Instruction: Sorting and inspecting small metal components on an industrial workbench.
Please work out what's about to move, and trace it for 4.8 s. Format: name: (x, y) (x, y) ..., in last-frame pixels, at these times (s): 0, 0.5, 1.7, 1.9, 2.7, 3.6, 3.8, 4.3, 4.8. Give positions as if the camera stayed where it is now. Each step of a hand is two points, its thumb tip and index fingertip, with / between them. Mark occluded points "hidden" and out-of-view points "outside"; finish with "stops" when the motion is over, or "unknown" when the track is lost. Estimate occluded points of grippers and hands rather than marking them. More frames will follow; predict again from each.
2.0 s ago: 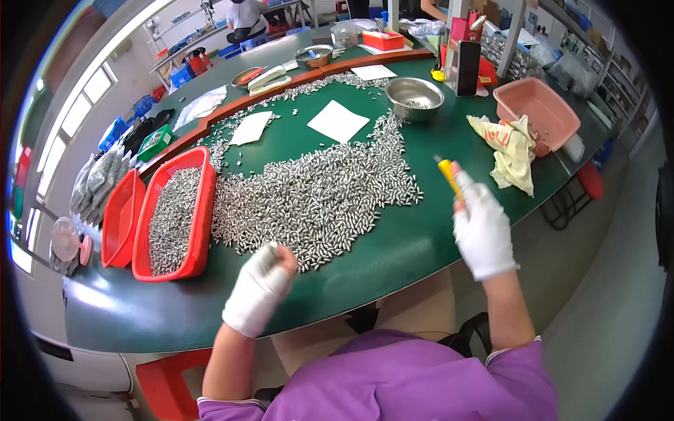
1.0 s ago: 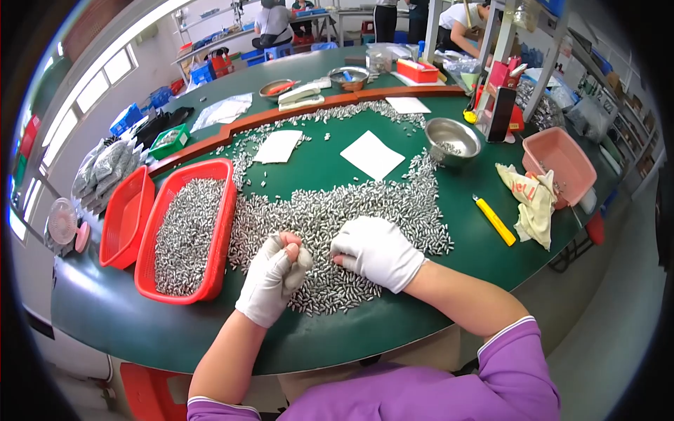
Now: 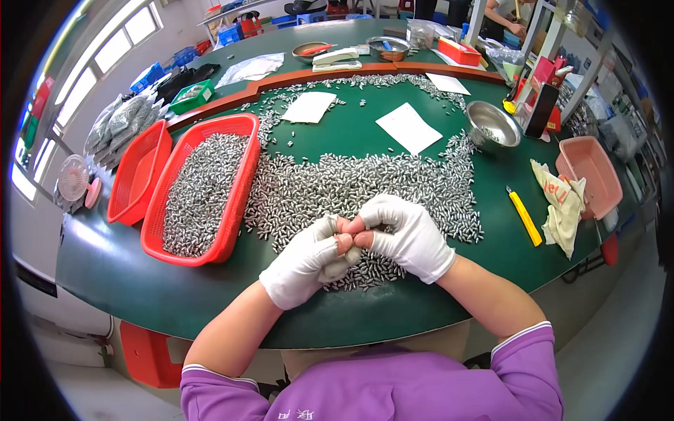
handful of small metal pieces: (339, 256) (339, 252) (326, 236) (331, 244) hidden hidden hidden (332, 251) (326, 252)
left hand: (351, 235)/(353, 235) (345, 231)/(351, 234) (326, 219)/(332, 213) (335, 223)/(339, 222) (350, 236)/(343, 236) (347, 237)/(345, 237) (347, 236)/(346, 234) (339, 227)/(344, 232) (335, 226)/(342, 231)
right hand: (356, 244)/(352, 227) (360, 233)/(357, 220) (369, 233)/(372, 224) (369, 223)/(372, 213) (353, 247)/(353, 232) (352, 243)/(354, 229) (353, 241)/(355, 225) stops

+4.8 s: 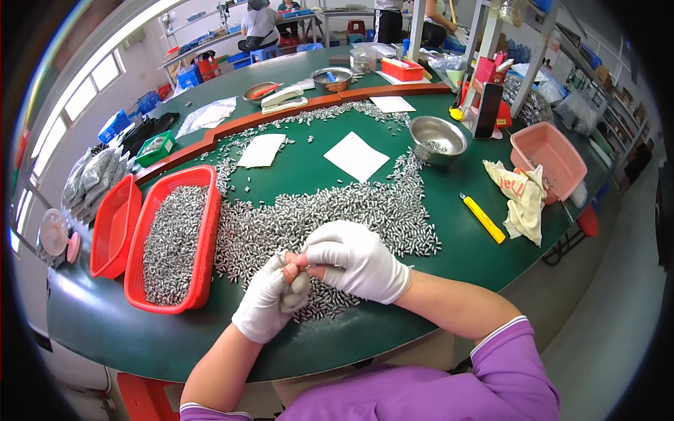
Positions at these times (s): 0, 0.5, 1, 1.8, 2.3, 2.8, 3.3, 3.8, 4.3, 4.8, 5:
left hand: (292, 263)/(301, 266) (286, 262)/(298, 266) (271, 262)/(284, 264) (279, 251)/(280, 278) (280, 256)/(286, 272) (285, 265)/(286, 277) (280, 263)/(286, 275) (281, 262)/(291, 271) (283, 267)/(287, 263) (292, 276)/(296, 268) (296, 274)/(299, 269)
right hand: (310, 273)/(305, 259) (307, 274)/(300, 258) (299, 274)/(300, 264) (299, 276)/(305, 268) (300, 278)/(306, 268) (301, 282)/(306, 273) (300, 282)/(305, 271) (301, 281)/(299, 272) (307, 283)/(304, 265) (312, 279)/(312, 261) (310, 279)/(310, 263)

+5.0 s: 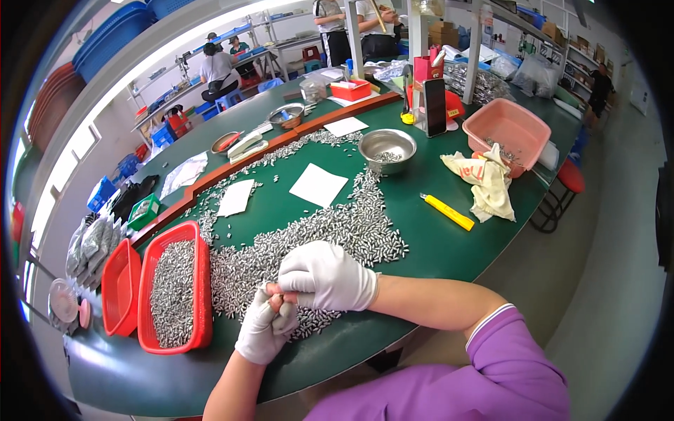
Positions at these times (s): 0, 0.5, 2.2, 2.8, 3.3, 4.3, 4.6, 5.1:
yellow utility knife: (449, 212) (449, 212) (383, 341) (382, 339) (447, 206) (430, 206) stops
left hand: (276, 299)/(280, 294) (310, 316)/(305, 313) (351, 336)/(342, 336) (351, 337)/(342, 336) (323, 305)/(319, 306) (277, 283)/(293, 289) (288, 287)/(294, 290) (276, 282)/(289, 285)
right hand: (288, 301)/(283, 286) (328, 317)/(322, 303) (404, 362)/(381, 332) (402, 356)/(379, 330) (456, 220)/(444, 199) (295, 285)/(289, 276) (297, 285)/(288, 274) (302, 273)/(296, 264)

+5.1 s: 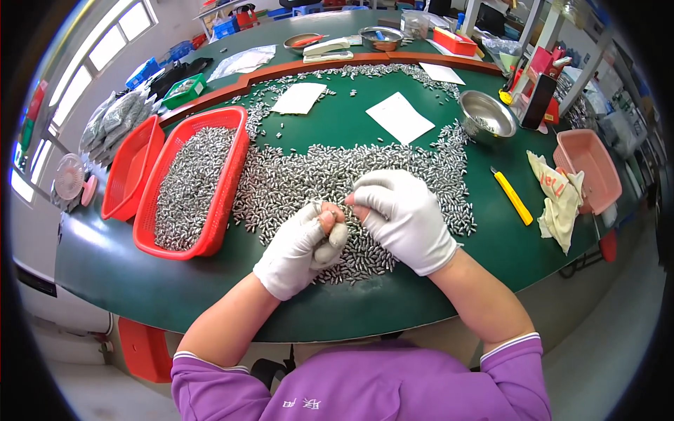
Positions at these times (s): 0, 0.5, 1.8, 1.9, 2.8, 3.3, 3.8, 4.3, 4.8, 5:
handful of small metal pieces: (324, 239) (318, 226) hidden hidden hidden (325, 235) (329, 241) (333, 242) stops
left hand: (328, 210)/(339, 218) (310, 202)/(328, 202) (344, 222)/(346, 224) (345, 224)/(347, 225) (331, 212)/(335, 217) (327, 214)/(336, 221) (331, 215)/(338, 219) (337, 219)/(340, 218) (344, 230)/(350, 226) (341, 224)/(347, 222)
right hand: (360, 210)/(358, 197) (366, 219)/(367, 208) (351, 223)/(348, 212) (351, 224)/(348, 213) (356, 228)/(354, 211) (362, 203)/(362, 194) (352, 221)/(353, 208) (350, 219)/(348, 205) (350, 221)/(343, 208) (350, 222)/(342, 206)

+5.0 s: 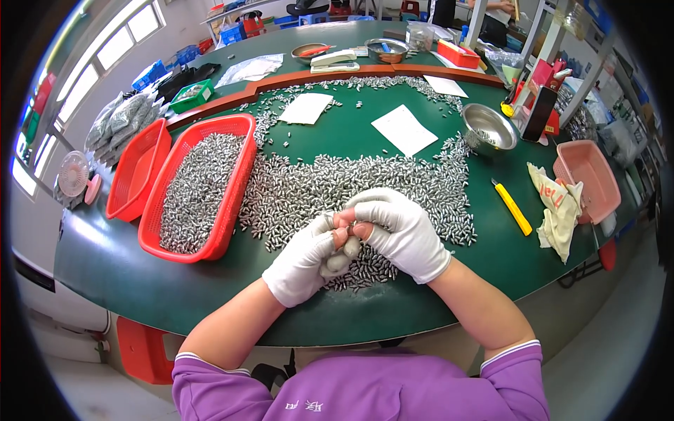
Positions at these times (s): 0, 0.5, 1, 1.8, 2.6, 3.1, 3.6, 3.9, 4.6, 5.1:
yellow utility knife: (513, 207) (513, 207) (513, 207) (513, 207) (511, 196) (432, 331) (405, 329) (406, 327) (525, 216) (516, 208)
handful of small metal pieces: (339, 250) (336, 246) (323, 233) hidden hidden hidden hidden hidden hidden hidden
left hand: (347, 232)/(352, 231) (337, 225)/(348, 229) (328, 206)/(335, 213) (194, 172)/(194, 168) (361, 303)/(365, 298) (363, 301)/(365, 298) (360, 305)/(360, 306) (361, 306)/(363, 306) (329, 219)/(327, 213) (333, 227)/(333, 219)
right hand: (355, 231)/(348, 215) (355, 232)/(351, 216) (366, 213)/(362, 199) (374, 198)/(369, 188) (512, 205)/(519, 202) (432, 352)/(436, 316) (410, 355)/(406, 317) (416, 355)/(407, 317) (522, 236)/(521, 208) (401, 201)/(402, 191)

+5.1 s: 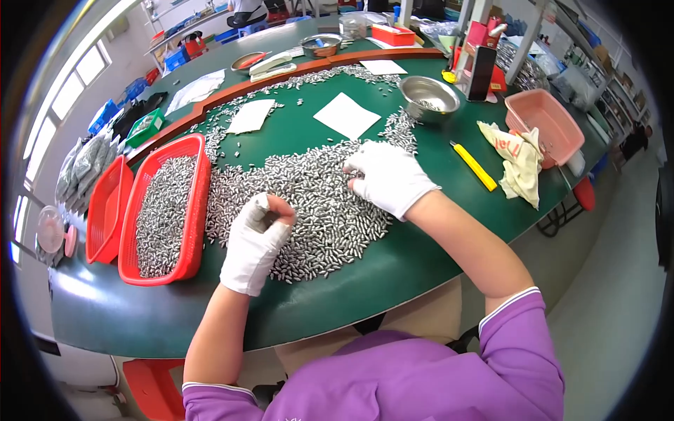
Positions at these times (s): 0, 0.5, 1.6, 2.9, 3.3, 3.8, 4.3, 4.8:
left hand: (290, 220)/(288, 213) (290, 220)/(290, 213) (306, 231)/(317, 225) (310, 222)/(317, 227) (304, 220)/(317, 227) (307, 223)/(317, 229) (303, 219)/(306, 219) (303, 218)/(308, 219)
right hand: (353, 183)/(352, 173) (348, 176)/(348, 169) (325, 228)/(320, 214) (324, 229)/(318, 215) (326, 220)/(319, 210) (327, 222)/(320, 212) (341, 214)/(337, 205) (326, 221)/(328, 207)

